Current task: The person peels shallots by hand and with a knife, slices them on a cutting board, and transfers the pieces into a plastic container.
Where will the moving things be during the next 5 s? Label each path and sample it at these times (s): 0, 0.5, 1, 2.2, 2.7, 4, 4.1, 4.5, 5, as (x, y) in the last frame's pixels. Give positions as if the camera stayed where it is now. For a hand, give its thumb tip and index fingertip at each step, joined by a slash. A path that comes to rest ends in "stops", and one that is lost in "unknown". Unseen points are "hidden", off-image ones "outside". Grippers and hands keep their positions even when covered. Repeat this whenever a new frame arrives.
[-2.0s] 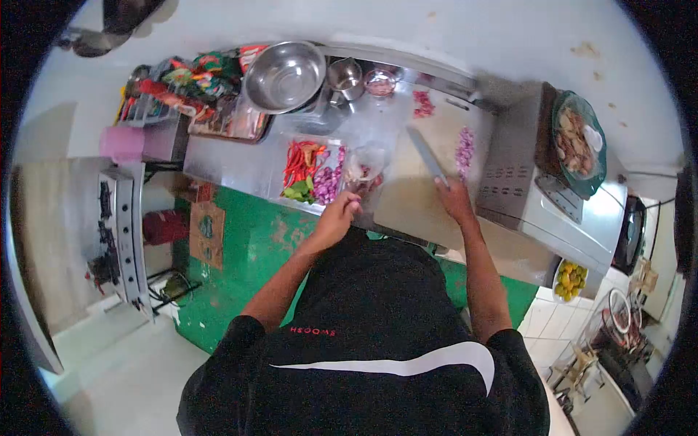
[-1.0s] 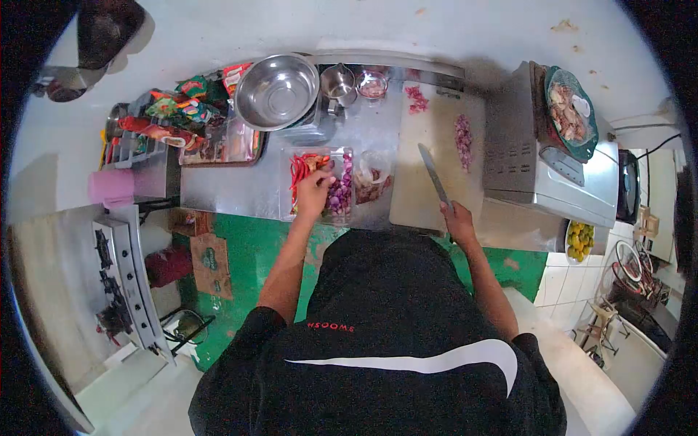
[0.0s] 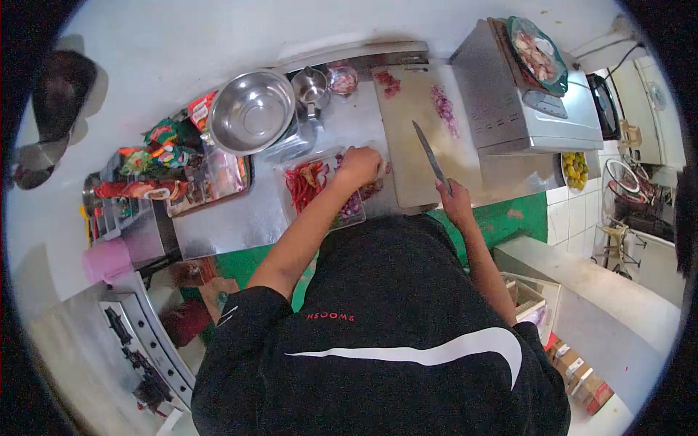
larger purple shallot: hidden hidden (385, 151) (419, 150) (416, 146) stops
left hand: (372, 170)/(369, 170) (379, 165)/(371, 156) (389, 158)/(382, 151) (421, 149)/(418, 146) (419, 150)/(414, 139) (424, 152)/(419, 144) stops
right hand: (438, 183)/(445, 191) (446, 184)/(450, 189) (452, 181)/(452, 179) (438, 179)/(438, 176) (447, 175)/(444, 183) (445, 171)/(444, 178) (446, 169)/(446, 176) stops

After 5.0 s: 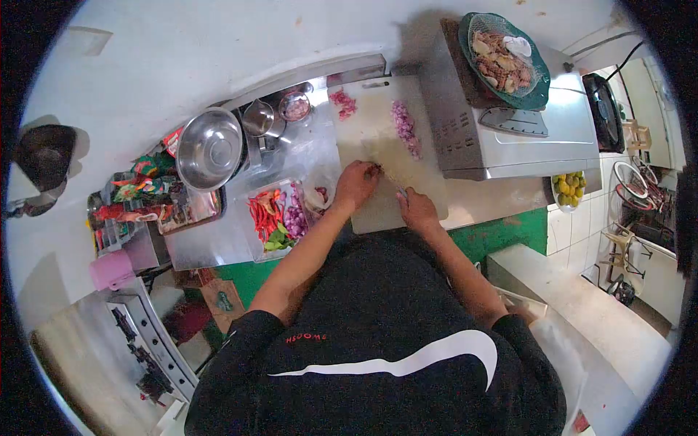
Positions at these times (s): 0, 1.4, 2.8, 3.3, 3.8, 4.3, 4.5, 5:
kitchen knife: (388, 178) (371, 128) hidden (372, 120) (370, 121) (370, 118) (372, 115) (378, 117)
larger purple shallot: (374, 170) (352, 126) (353, 120) (353, 121) (352, 121) (355, 121) (355, 118) (360, 120)
left hand: (375, 176)/(374, 170) (356, 138)/(349, 117) (356, 130)/(352, 118) (358, 132)/(350, 123) (357, 131)/(350, 121) (361, 131)/(354, 120) (361, 129)/(353, 118) (366, 132)/(362, 121)
right hand: (399, 196)/(407, 196) (394, 177)/(387, 185) unknown

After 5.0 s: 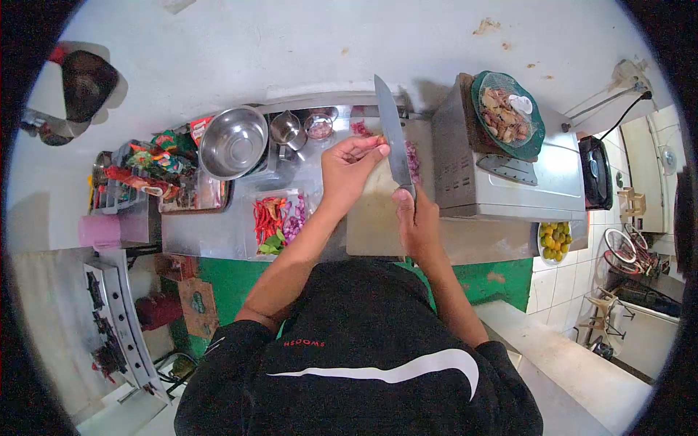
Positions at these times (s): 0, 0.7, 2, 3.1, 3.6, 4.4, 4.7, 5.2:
kitchen knife: (395, 142) (427, 141) (393, 148) (392, 155) (404, 154) (387, 158) (391, 184) (390, 227)
larger purple shallot: (381, 141) (385, 156) (381, 184) (379, 186) (388, 181) (380, 179) stops
small shallot clove: hidden hidden hidden hidden (362, 195) (361, 213) (368, 207) (369, 207)
left hand: (383, 150)/(381, 142) (381, 157)/(381, 151) (367, 187)/(372, 181) (361, 188)/(366, 183) (360, 200)/(362, 194) (367, 221)/(366, 215) (372, 211)/(371, 208) (372, 211)/(368, 209)
right hand: (401, 191)/(402, 198) (404, 187)/(406, 193) (383, 187)/(382, 183) (367, 191)/(372, 186) (379, 185)/(385, 181) (385, 183)/(393, 182) (403, 214)/(407, 218) (402, 245)/(406, 245)

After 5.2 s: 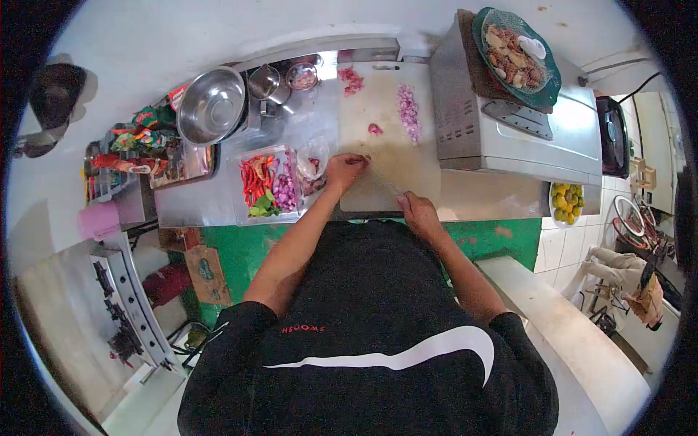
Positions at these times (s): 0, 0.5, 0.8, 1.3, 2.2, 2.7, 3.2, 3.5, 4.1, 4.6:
kitchen knife: (386, 180) (384, 171) (385, 170) (382, 171) (377, 168) stops
right hand: (400, 200)/(405, 199) (401, 197)/(407, 198) (402, 196)/(408, 197) (397, 191)/(403, 191) (393, 189)/(401, 189) stops

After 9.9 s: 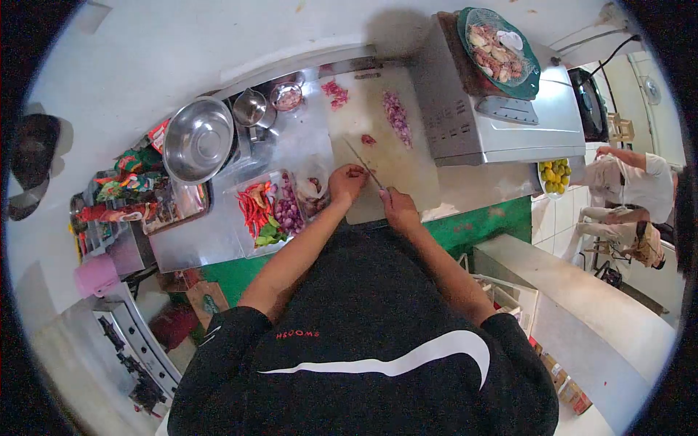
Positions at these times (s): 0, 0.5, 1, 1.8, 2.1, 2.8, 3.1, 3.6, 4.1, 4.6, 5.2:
kitchen knife: (366, 168) (372, 170) (382, 161) (357, 132) (355, 113) (356, 71) (362, 67) (382, 117) (367, 137) (358, 123) (386, 173)
small shallot clove: (362, 172) (365, 175) (364, 178) (360, 177) (346, 173) (331, 181) (334, 178) (341, 178) (328, 192) (320, 191) (352, 182)
left hand: (368, 174)/(363, 171) (370, 176)/(361, 177) (369, 180)/(364, 174) (358, 186)/(355, 179) (345, 179)/(343, 173) (331, 185)/(329, 179) (332, 180)/(334, 172) (341, 177)/(343, 175) (328, 193)/(330, 189) (318, 191)/(320, 190) (355, 187)/(350, 176)
right hand: (382, 193)/(388, 194) (388, 194)/(393, 195) (390, 193)/(396, 191) (367, 174)/(369, 175) (358, 156)/(362, 158) (351, 100)/(357, 96) (353, 101)/(359, 100) (387, 144)/(393, 143) (366, 152)/(367, 162) (359, 141)/(363, 147) (397, 197)/(404, 199)

